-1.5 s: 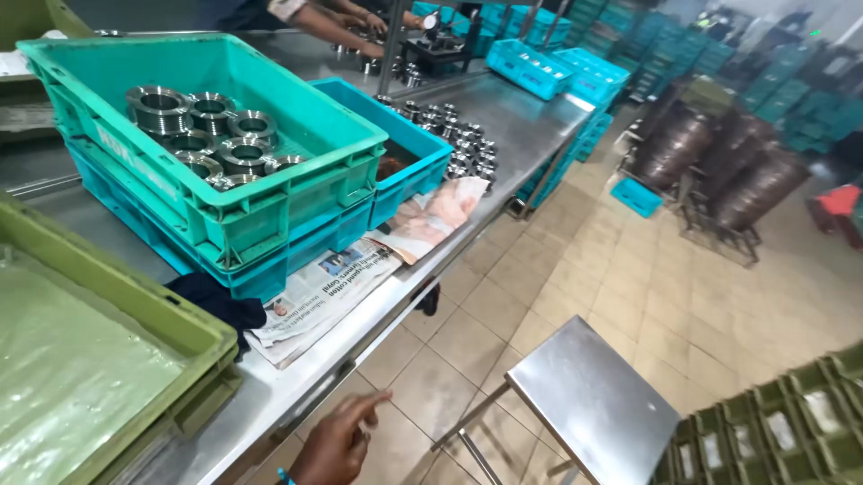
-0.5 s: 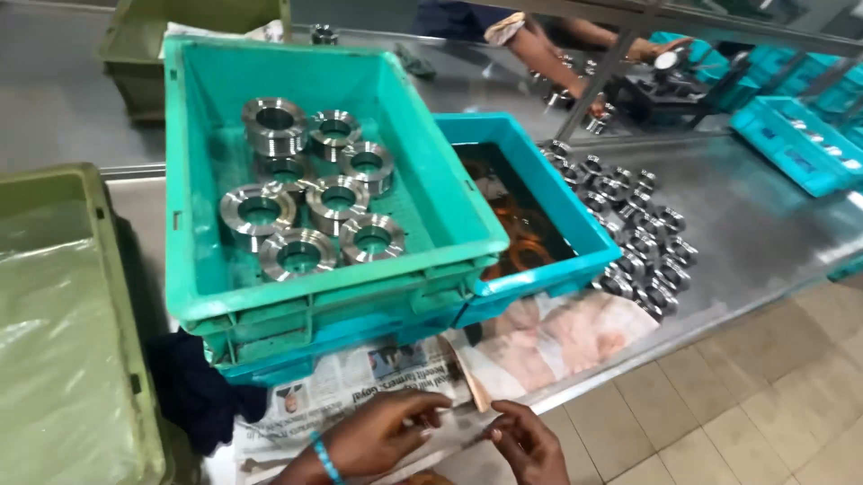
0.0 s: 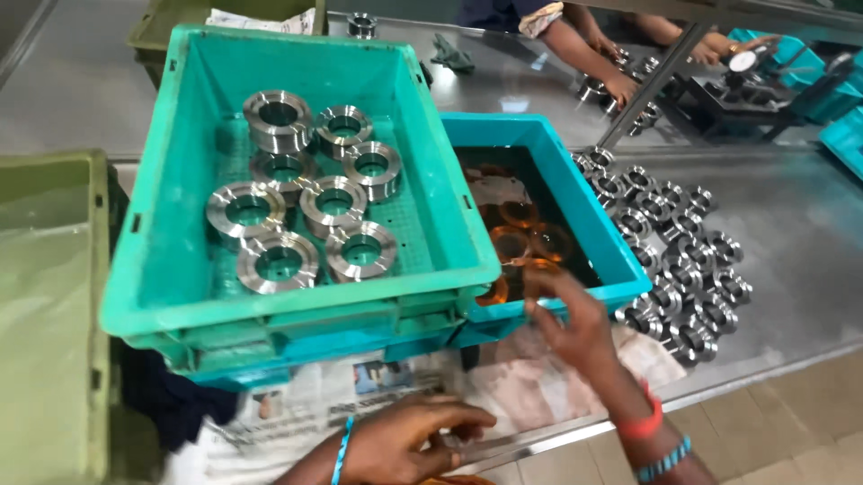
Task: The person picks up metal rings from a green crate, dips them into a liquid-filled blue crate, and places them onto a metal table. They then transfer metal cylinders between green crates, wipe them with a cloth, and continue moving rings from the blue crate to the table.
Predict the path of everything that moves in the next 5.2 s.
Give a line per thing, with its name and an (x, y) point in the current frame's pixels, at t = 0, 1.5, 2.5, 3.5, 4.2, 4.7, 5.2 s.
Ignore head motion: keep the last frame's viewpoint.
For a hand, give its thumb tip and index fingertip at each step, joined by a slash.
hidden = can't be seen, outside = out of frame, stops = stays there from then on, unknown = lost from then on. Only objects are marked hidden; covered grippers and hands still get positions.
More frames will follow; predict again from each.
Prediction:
threaded steel ring: (333, 205) (333, 205) (333, 206) outside (74, 419) (95, 427) (65, 453)
threaded steel ring: (361, 252) (361, 252) (377, 231) hidden (78, 428) (41, 441) (101, 444)
left hand: (457, 450)/(489, 416) (355, 208)/(349, 181) (323, 235)/(306, 231) outside (87, 394)/(84, 408) (98, 400)/(106, 407) (69, 462)/(57, 396)
right hand: (527, 306)/(529, 280) (553, 236)/(545, 221) (373, 207)/(376, 196) unknown

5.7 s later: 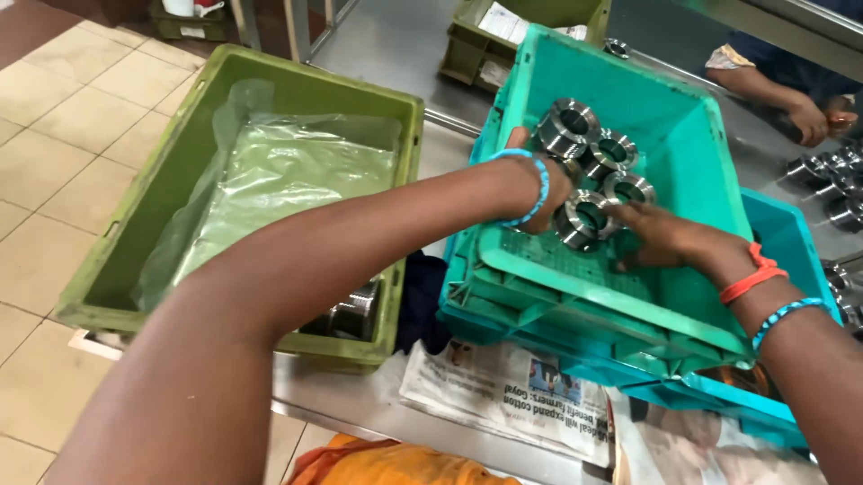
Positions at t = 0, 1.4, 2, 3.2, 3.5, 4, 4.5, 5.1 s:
threaded steel ring: hidden (497, 72) (313, 216) (361, 274) (358, 273) stops
pair of threaded steel rings: (604, 207) (646, 129) (335, 251) (326, 247) (373, 255) (384, 249) stops
pair of threaded steel rings: (564, 136) (564, 136) (564, 136) (564, 136) (564, 136) (564, 136) (564, 136) (549, 171)
left hand: (539, 213)/(567, 185) (474, 38)/(483, 68) (315, 190)/(319, 202) (363, 267)/(353, 269) (344, 264)/(339, 262) (321, 255)/(321, 236) (313, 221)/(318, 202) (284, 253)/(284, 237)
right hand: (617, 268)/(597, 209) (676, 88)/(643, 104) (345, 263)/(351, 236) (329, 240)/(312, 205) (363, 221)/(357, 221) (348, 192)/(323, 181) (599, 204)/(584, 141) (567, 213)/(541, 138)

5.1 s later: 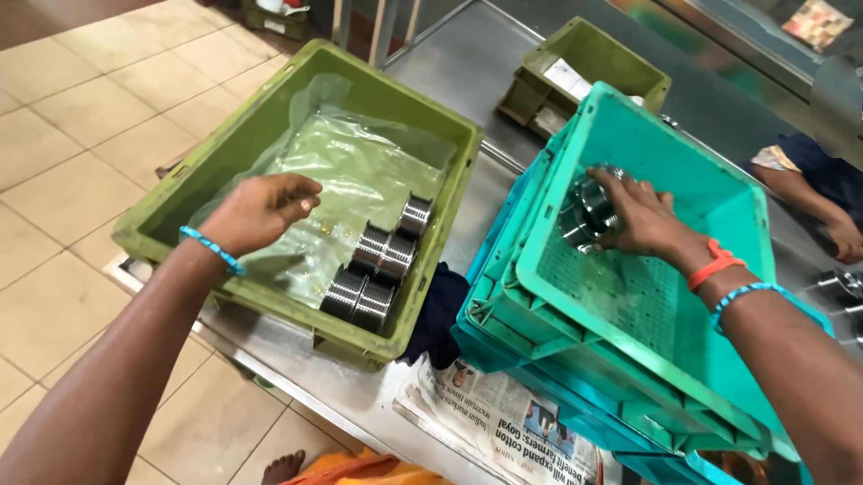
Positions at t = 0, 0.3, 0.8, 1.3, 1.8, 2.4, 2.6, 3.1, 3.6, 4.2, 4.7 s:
pair of threaded steel rings: (588, 209) (593, 211) (655, 220) (602, 212) (657, 259) (772, 207) (593, 91) (368, 170) (368, 162) (423, 193) (427, 193)
left hand: (312, 207)/(316, 194) (310, 204)/(313, 189) (312, 215)/(318, 196) (313, 218)/(318, 199) (312, 225)/(318, 207) (328, 240)/(329, 224) (332, 237)/(331, 224) (333, 250)/(335, 247) (335, 259)/(336, 254) (334, 255)/(330, 247) (326, 257)/(318, 246)
right hand: (595, 256)/(589, 175) (593, 249)/(598, 172) (699, 192)/(741, 168) (589, 242)/(610, 168) (663, 256)/(677, 212) (828, 219)/(815, 199) (618, 125)/(634, 45) (398, 194)/(366, 181) (402, 174)/(362, 152) (458, 159)/(452, 163) (671, 198)/(667, 164)

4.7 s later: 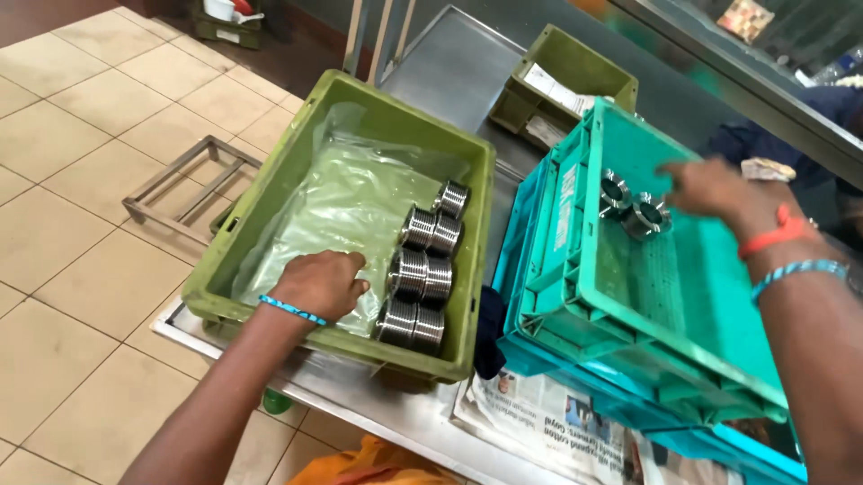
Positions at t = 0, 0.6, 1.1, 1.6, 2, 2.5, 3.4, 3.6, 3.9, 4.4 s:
pair of threaded steel rings: (630, 206) (655, 209) (693, 240) (553, 191) (434, 149) (438, 187) stops
left hand: (366, 284)/(354, 273) (374, 280)/(359, 270) (370, 276)/(355, 265) (370, 285)/(361, 272) (372, 290)/(370, 280) (372, 293)/(377, 279) (356, 208)/(350, 168) (358, 211)/(358, 175) (460, 236)/(470, 211) outside
right hand: (665, 201)/(658, 169) (629, 232)/(636, 200) (710, 218)/(684, 223) unknown

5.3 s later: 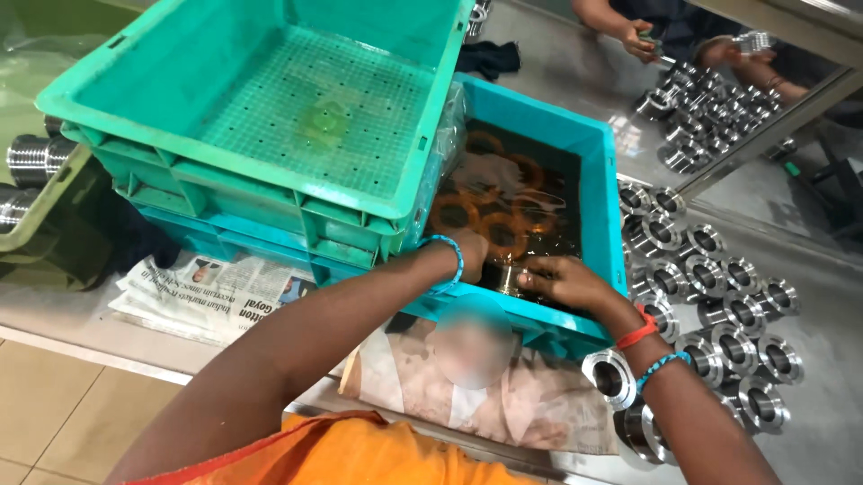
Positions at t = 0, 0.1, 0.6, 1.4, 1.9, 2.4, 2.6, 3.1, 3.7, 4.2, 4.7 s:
threaded steel ring: hidden (496, 247) (554, 160) (231, 116) (229, 137) stops
pair of threaded steel rings: (508, 279) (523, 264) (599, 194) (339, 43) (333, 170) stops
threaded steel ring: hidden hidden hidden hidden hidden hidden hidden (501, 239) (504, 212) (564, 195) outside
pair of threaded steel rings: hidden hidden hidden hidden hidden hidden hidden (540, 226) (532, 228) (613, 216) outside
left hand: (471, 273)/(478, 260) (481, 249)/(493, 235) (541, 139)/(534, 113) (244, 120)/(259, 93) (254, 148)/(250, 127) (511, 273)/(519, 251) (494, 251)/(491, 241) (493, 250)/(484, 228) (501, 216)/(490, 212) (568, 172)/(568, 178) outside
right hand: (521, 281)/(521, 270) (535, 261)/(531, 256) (653, 169)/(615, 169) (340, 5)/(340, 32) (336, 107)/(330, 94) (536, 265)/(523, 229) (546, 273)/(526, 226) (543, 269)/(522, 239) (540, 234)/(544, 224) (636, 198)/(616, 200) outside

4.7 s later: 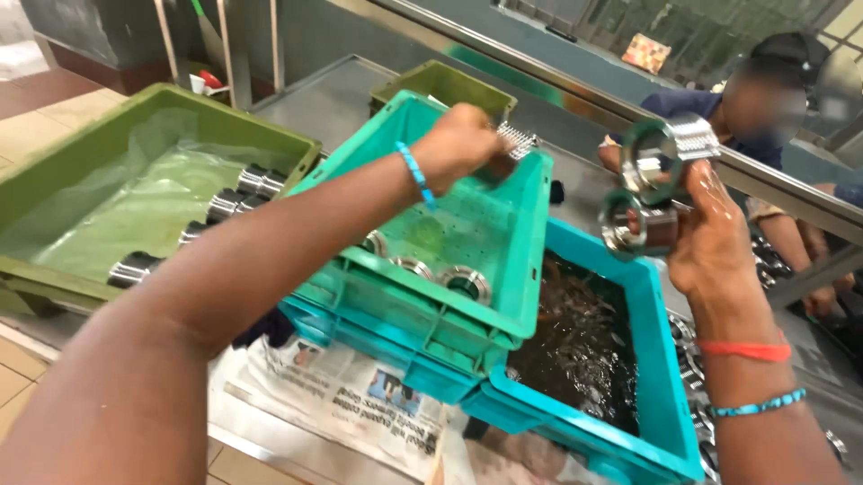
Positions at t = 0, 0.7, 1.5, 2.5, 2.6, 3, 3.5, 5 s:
threaded steel ring: (504, 152) (388, 223) hidden (394, 222) (394, 222) (394, 222) (394, 222) hidden
pair of threaded steel rings: (654, 186) (451, 243) (465, 252) (465, 252) (465, 252) (465, 252) (465, 252) hidden
bunch of threaded steel rings: hidden hidden (552, 295) (622, 333) (645, 326) (707, 238) (493, 163) (487, 218)
left hand: (512, 148)/(506, 156) (377, 225)/(387, 219) (431, 246)/(444, 242) (382, 240)/(388, 225) (382, 238)/(387, 224) (387, 237)/(391, 225) (388, 233)/(379, 232) (444, 275)/(463, 254)
right hand: (701, 168)/(666, 160) (441, 247)/(443, 237) (548, 309)/(558, 272) (618, 360)/(619, 321) (658, 343)/(656, 314) (706, 229)/(710, 225) (494, 174)/(473, 152) outside

